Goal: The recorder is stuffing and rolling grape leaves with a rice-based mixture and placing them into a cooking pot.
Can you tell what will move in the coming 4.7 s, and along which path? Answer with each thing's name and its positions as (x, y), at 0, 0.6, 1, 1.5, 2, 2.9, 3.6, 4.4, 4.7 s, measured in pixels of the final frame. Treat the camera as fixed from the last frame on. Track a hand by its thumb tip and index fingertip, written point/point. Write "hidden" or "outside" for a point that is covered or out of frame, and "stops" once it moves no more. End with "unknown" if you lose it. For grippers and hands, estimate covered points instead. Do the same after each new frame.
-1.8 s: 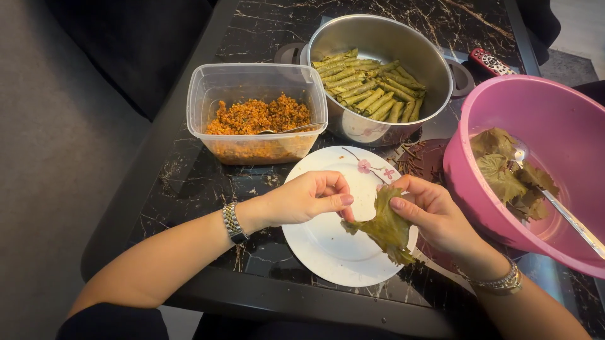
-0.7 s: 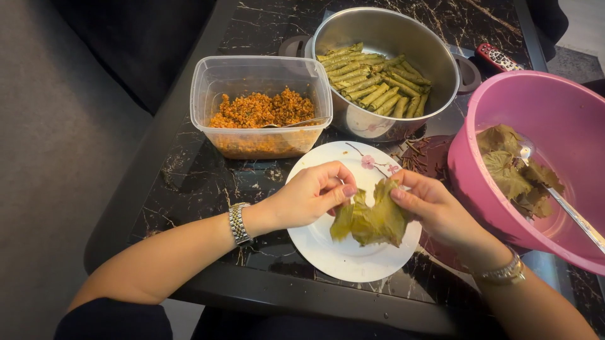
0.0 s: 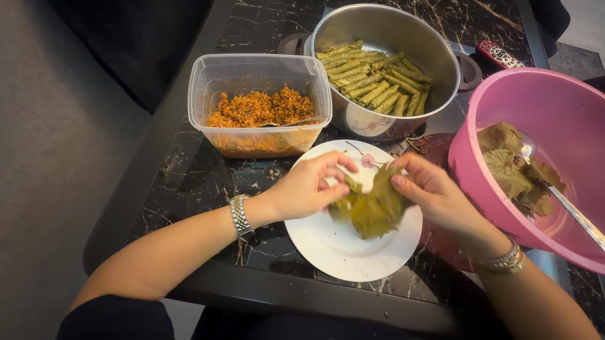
green grape leaf: (371, 208) (347, 200) (348, 206) (346, 208) (347, 202) (354, 205) stops
small metal spoon: (290, 124) (290, 124) (290, 124) (290, 124) (290, 124) (276, 117) (315, 108) (354, 94) (394, 147)
spoonful of orange rice filling: hidden hidden hidden hidden hidden hidden (287, 129) (313, 105) (355, 156)
left hand: (346, 193)/(356, 174) (320, 259)/(350, 259) (337, 186)/(331, 177) (320, 184)/(327, 179) (304, 209)/(313, 197) (295, 199)/(297, 180) (288, 199)/(287, 158) (290, 193)/(292, 153) (287, 194)/(299, 161)
right hand: (397, 177)/(387, 175) (417, 260)/(377, 240) (382, 206)/(356, 184) (394, 225)/(375, 201) (358, 274)/(326, 241) (289, 116)/(291, 111) (337, 90)/(328, 103) (387, 85)/(372, 92) (434, 135)/(422, 139)

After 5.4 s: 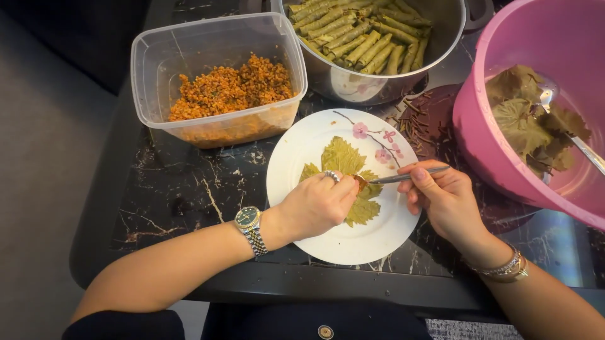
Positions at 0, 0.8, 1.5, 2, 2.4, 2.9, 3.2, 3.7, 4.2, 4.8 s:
green grape leaf: (348, 174) (348, 174) (348, 186) (348, 189) (340, 183) (332, 185) (336, 187) (334, 191) stops
small metal spoon: (395, 178) (335, 68) (263, 91) stops
spoonful of orange rice filling: (360, 182) (347, 193) (345, 196) (339, 195) (332, 196) (327, 199) (332, 202) (332, 210) stops
left hand: (344, 198)/(351, 183) (327, 188)/(322, 186) (337, 221)/(344, 168) (325, 224)/(336, 153) (327, 213)/(334, 179) (322, 214)/(326, 187) (324, 210)/(325, 203) (319, 222)/(323, 208) (313, 219)/(316, 211) (328, 223)/(333, 208)
right hand: (419, 172)/(403, 175) (379, 62)/(359, 58) (365, 215)/(354, 169) (367, 206)/(361, 164) (343, 206)/(342, 181) (335, 210)/(336, 187) (336, 209)/(336, 194) (336, 217)/(338, 200) (335, 218)/(337, 208) (343, 225)/(338, 194)

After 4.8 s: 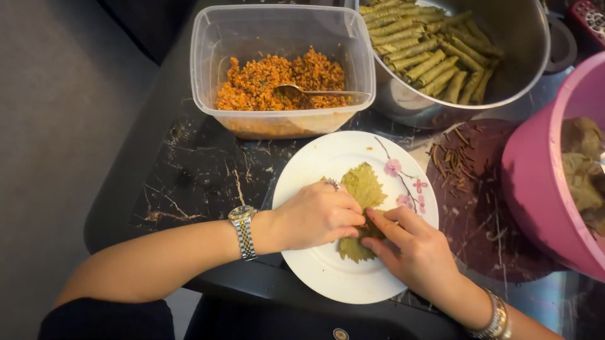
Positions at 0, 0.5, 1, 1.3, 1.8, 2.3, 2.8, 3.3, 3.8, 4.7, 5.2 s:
green grape leaf: (363, 206) (365, 209) (360, 210) (360, 209) (360, 208) (363, 210) (366, 208) (362, 212) (375, 217) (372, 195) (369, 203)
spoonful of orange rice filling: (356, 227) (360, 229) (354, 225) (348, 225) (349, 224) (361, 226) (362, 226) (362, 231) (376, 232) hidden hidden
left hand: (352, 240)/(360, 225) (354, 244)/(357, 222) (340, 235)/(341, 220) (338, 232)/(339, 220) (340, 228)/(341, 225) (345, 232)/(349, 229) (350, 236)/(360, 220) (357, 246)/(369, 225) (347, 237)/(363, 238) (359, 208)/(360, 203) (358, 201)/(359, 197)
right hand: (367, 244)/(368, 212) (366, 247)/(372, 216) (359, 244)/(364, 214) (354, 235)/(355, 222) (356, 234)/(356, 221) (367, 239)/(372, 228) (365, 238)/(374, 223) (392, 256)/(391, 233) (388, 276)/(371, 255) (377, 232)/(379, 225) (401, 210)/(396, 202)

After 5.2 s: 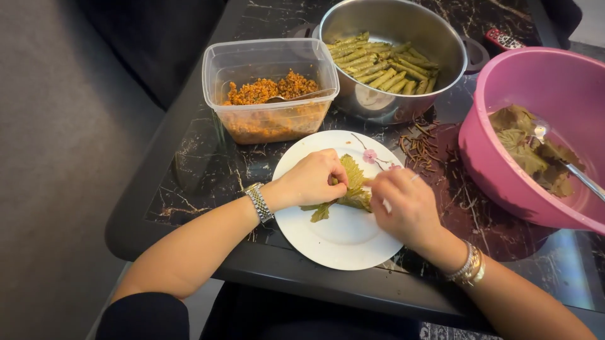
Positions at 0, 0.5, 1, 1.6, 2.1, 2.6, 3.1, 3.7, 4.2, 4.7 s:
left hand: (342, 189)/(342, 187) (334, 216)/(331, 205) (328, 216)/(332, 206) (339, 191)/(342, 176) (335, 206)/(327, 187) (326, 193)/(326, 187) (340, 217)/(350, 202) (349, 228)/(348, 210) stops
right hand: (377, 189)/(371, 181) (361, 214)/(350, 198) (360, 216)/(350, 195) (354, 217)/(348, 194) (350, 218)/(339, 197) (353, 217)/(340, 199) (381, 198)/(358, 172) (374, 199)/(380, 195) stops

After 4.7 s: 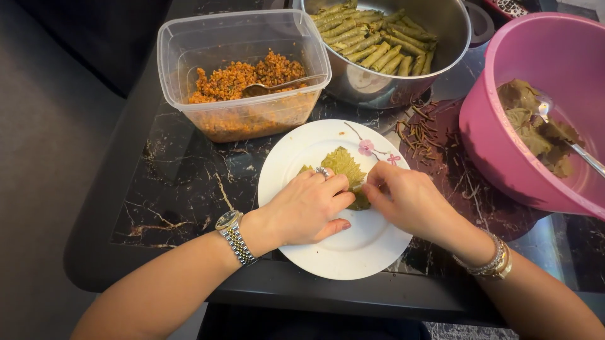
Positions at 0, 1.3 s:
left hand: (347, 229)/(343, 206) (328, 181)/(326, 162)
right hand: (366, 190)/(374, 186) (338, 210)/(329, 194)

